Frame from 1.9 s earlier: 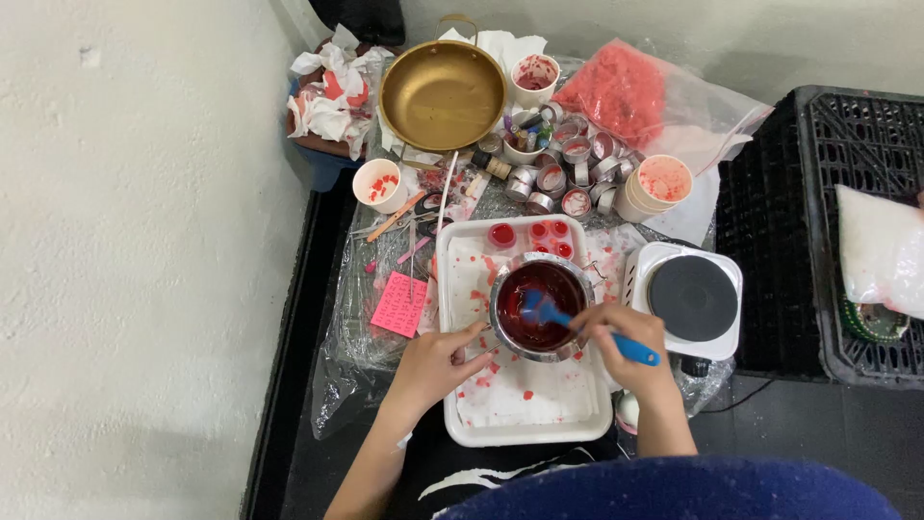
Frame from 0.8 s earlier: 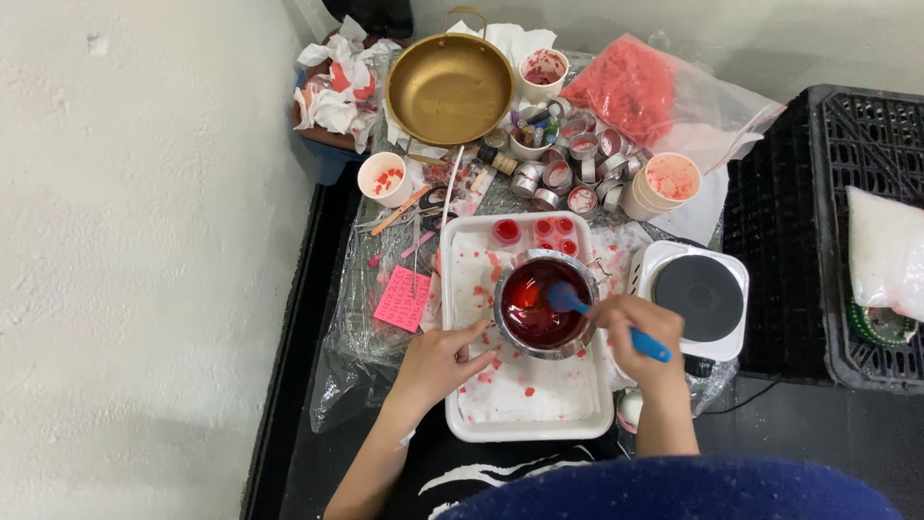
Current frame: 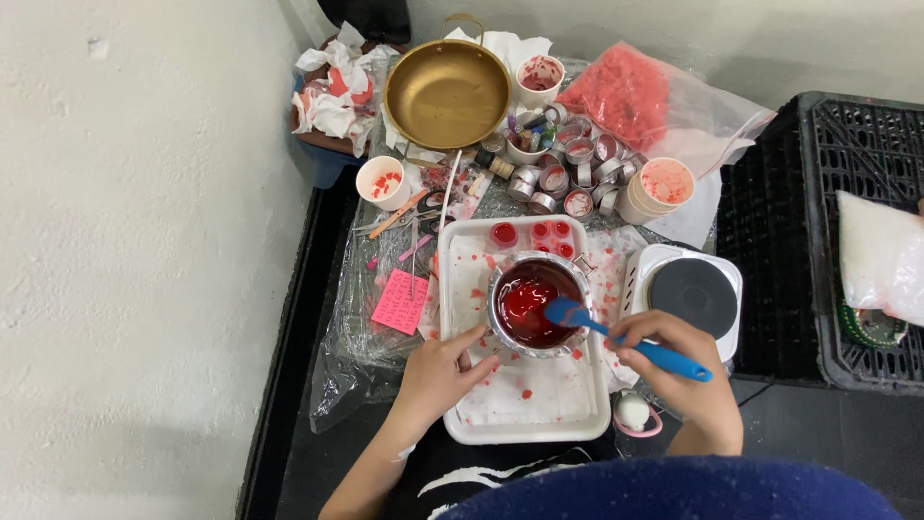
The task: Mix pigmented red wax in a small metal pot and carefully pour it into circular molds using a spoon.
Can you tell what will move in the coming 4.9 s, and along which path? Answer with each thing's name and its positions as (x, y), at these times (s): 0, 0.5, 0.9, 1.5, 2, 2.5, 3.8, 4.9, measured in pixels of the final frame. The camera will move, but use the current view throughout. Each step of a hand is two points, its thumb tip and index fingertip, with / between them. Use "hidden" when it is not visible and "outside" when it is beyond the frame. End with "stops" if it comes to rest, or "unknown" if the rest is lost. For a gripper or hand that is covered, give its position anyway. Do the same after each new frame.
blue silicone spatula: (625, 341) (617, 312) (601, 285) (605, 281) (615, 304) (590, 346) (616, 331) (618, 325)
left hand: (497, 363)/(485, 330) (507, 370)/(497, 334) (500, 367)/(494, 326) (499, 355)/(493, 320) (501, 347)/(491, 318) (508, 348)/(495, 316) (502, 357)/(495, 324) (498, 358)/(491, 326)
right hand: (621, 351)/(626, 345) (612, 309)/(616, 309) (602, 282)/(599, 278) (603, 288)/(600, 288) (620, 293)/(613, 303) (600, 352)/(590, 347) (619, 323)/(616, 341) (614, 309)/(614, 328)

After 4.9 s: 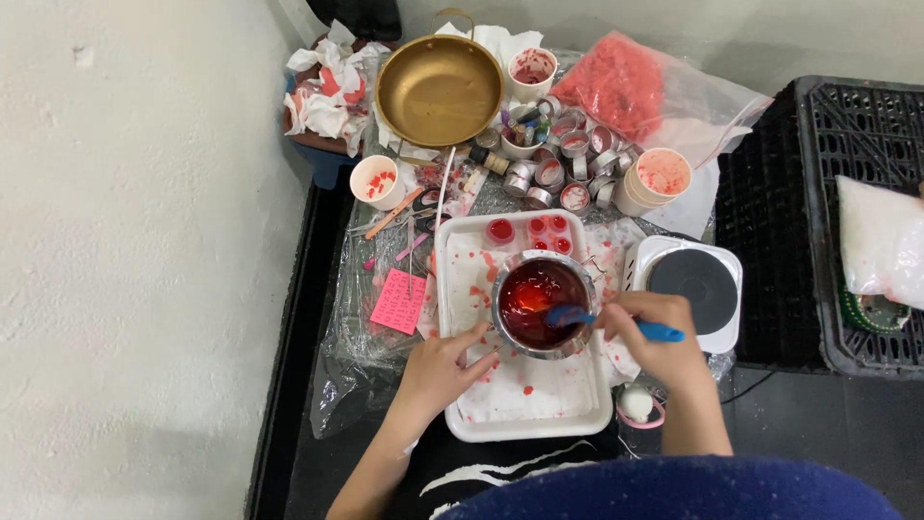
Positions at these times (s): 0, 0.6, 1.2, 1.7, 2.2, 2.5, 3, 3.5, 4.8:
blue silicone spatula: (614, 324) (623, 314) (620, 311) (618, 315) (583, 350) (576, 329) (604, 323) (593, 324) (596, 299)
right hand: (610, 308)/(610, 327) (626, 301)/(628, 316) (625, 336)/(623, 320) (614, 325)/(621, 315) (581, 351)/(597, 352) (564, 334)/(573, 339) (605, 299)/(590, 321) (594, 308)/(587, 330) (599, 305)/(601, 294)

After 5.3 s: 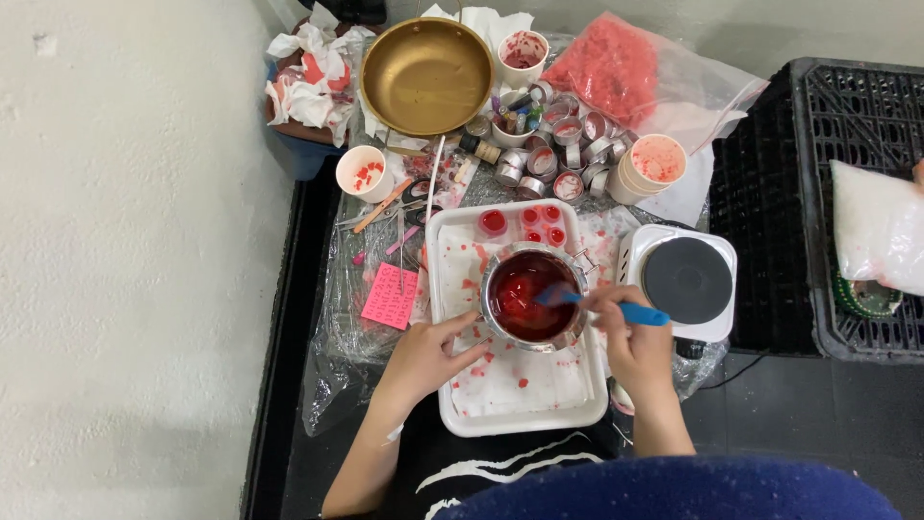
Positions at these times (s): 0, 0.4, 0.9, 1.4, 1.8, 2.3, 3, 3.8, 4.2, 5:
small metal pot with wire handle: (533, 296) (532, 297) (530, 296) (531, 295) (530, 294) (539, 299) (520, 294) (324, 280) (294, 281) (360, 280)
blue silicone spatula: (601, 305) (582, 314) (642, 319) (639, 335) (643, 343) (648, 341) (595, 324) (416, 274) stops
left hand: (484, 351)/(475, 315) (485, 351)/(476, 315) (481, 351)/(472, 315) (484, 349)/(473, 314) (484, 349)/(473, 314) (486, 363)/(484, 328) (469, 364)/(466, 330) (317, 370)/(304, 347) (305, 367)/(288, 348) (357, 360)/(342, 336)
right hand: (609, 301)/(597, 306) (590, 311)/(579, 321) (665, 345)/(663, 339) (664, 348)/(655, 343) (674, 352)/(665, 345) (684, 351)/(685, 340) (621, 336)/(624, 319) (494, 345)/(491, 335) (405, 262)/(401, 262) (459, 318)/(446, 284)

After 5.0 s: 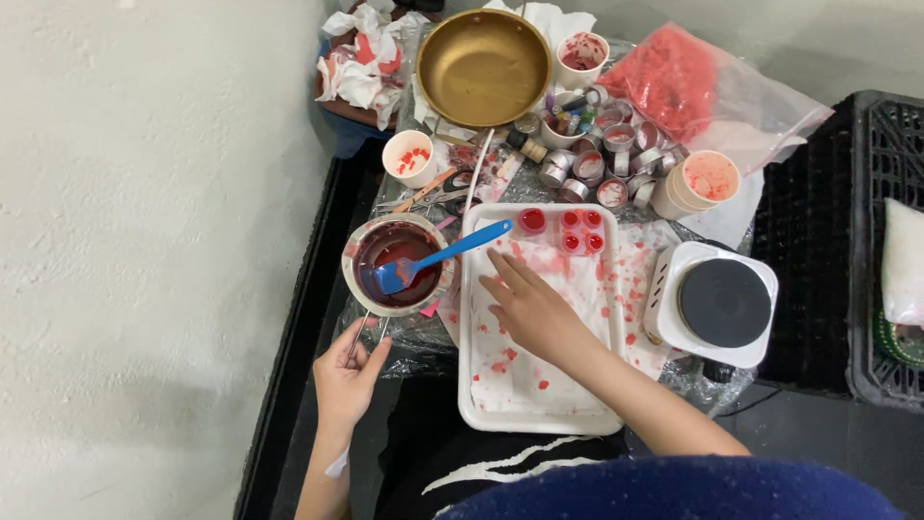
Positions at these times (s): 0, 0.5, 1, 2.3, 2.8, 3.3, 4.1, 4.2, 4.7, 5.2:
small metal pot with wire handle: (397, 264) (416, 266) stops
small round metal mold: (612, 194) (612, 194) (616, 196) (561, 283) (560, 284) (560, 284) (529, 277) stops
small round metal mold: hidden hidden hidden (524, 280) (524, 279) (522, 276) (501, 276) stops
small round metal mold: (588, 166) (588, 166) (588, 166) (588, 166) (595, 167) (608, 227) (557, 280) stops
left hand: (387, 342)/(374, 317) (396, 341)/(375, 316) (379, 318)/(349, 292) (534, 317)/(520, 270) (553, 353)/(547, 291) (532, 366)/(539, 330) (551, 342)/(541, 279) (551, 343)/(539, 280) (564, 364)/(564, 302) (549, 358)/(550, 315)
right hand: (493, 313)/(484, 278) (626, 276)/(620, 262) (633, 203)/(628, 206) (563, 305)/(566, 283) (611, 200)/(601, 171) (613, 244)/(618, 239) (564, 297)/(562, 292) (563, 296)/(562, 291) (604, 217)/(606, 206) (593, 177)/(592, 173)

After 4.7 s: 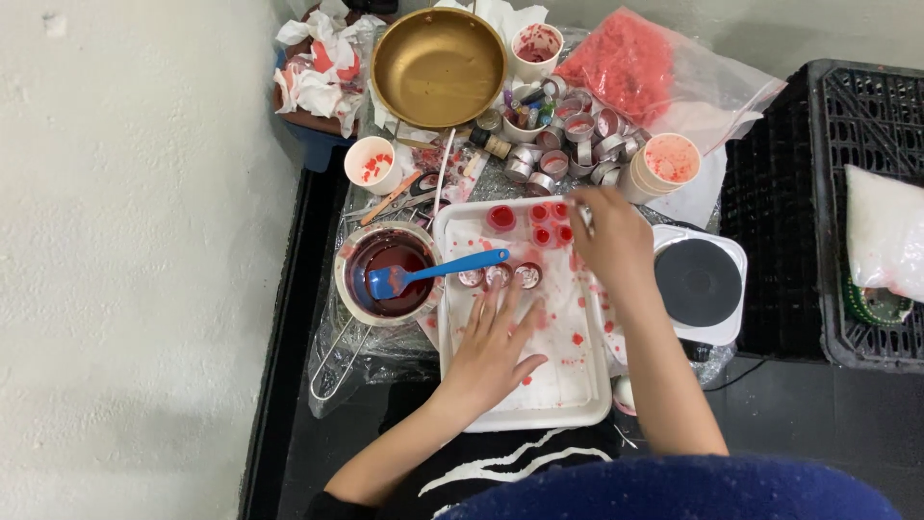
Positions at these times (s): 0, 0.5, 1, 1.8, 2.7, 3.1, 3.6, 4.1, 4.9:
blue silicone spatula: (436, 270) (436, 270) (436, 270) (436, 270) (424, 263) (336, 271) (329, 282) (323, 264) (323, 260)
long white plastic spoon: (442, 170) (442, 170) (442, 170) (442, 170) (462, 161) (505, 150) (447, 244) (452, 256) (467, 245)
small round metal mold: (540, 185) (549, 173) (560, 278) stops
left hand: (541, 360)/(536, 298) (526, 355)/(523, 312) (531, 362)/(536, 312) (365, 340)/(354, 326) (448, 272)/(442, 243) (341, 270)/(314, 255) (327, 291)/(300, 277) (322, 269)/(291, 248) (317, 265)/(295, 241)
right hand: (569, 209)/(570, 198) (558, 169)/(557, 165) (567, 270)/(574, 263) (460, 184)/(458, 170) (468, 142)/(471, 146) (530, 131)/(533, 124) (468, 234)/(473, 233) (470, 256)/(476, 249) (491, 234)/(488, 235)

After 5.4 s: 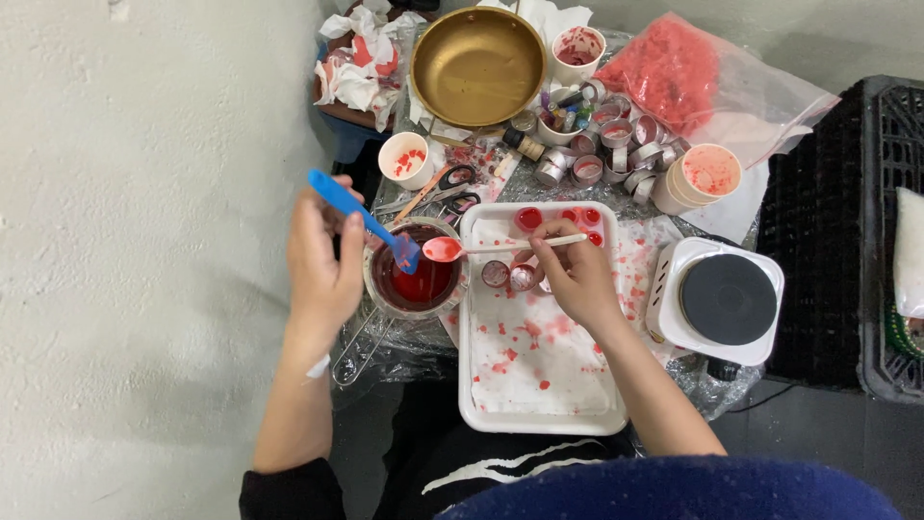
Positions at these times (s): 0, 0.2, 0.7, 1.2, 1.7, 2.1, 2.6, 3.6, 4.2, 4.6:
small metal pot with wire handle: (414, 267) (414, 267) (414, 267) (414, 267) (414, 267) (414, 259) (439, 253) (438, 244) (429, 242) (429, 242)
blue silicone spatula: (367, 221) (354, 139) (458, 106) (452, 116) stops
long white plastic spoon: (505, 247) (504, 260) (478, 287) (482, 286) (500, 265) (504, 260) (503, 264) (538, 267) (571, 282) (563, 283)
left hand: (356, 214)/(343, 184) (341, 136)/(317, 101) (455, 114)/(441, 101) (421, 160)/(412, 124) (390, 338)/(377, 330) (402, 340)/(385, 342) (426, 334)/(411, 334) (424, 326)/(410, 323) stops
right hand: (536, 241)/(531, 240) (534, 255)/(531, 255) (504, 288)/(503, 284) (505, 287)/(504, 283) (523, 272)/(524, 263) (533, 272)/(532, 260) (534, 264)/(529, 261) (582, 266)/(571, 265) (613, 286)/(604, 284) (599, 294)/(591, 287)

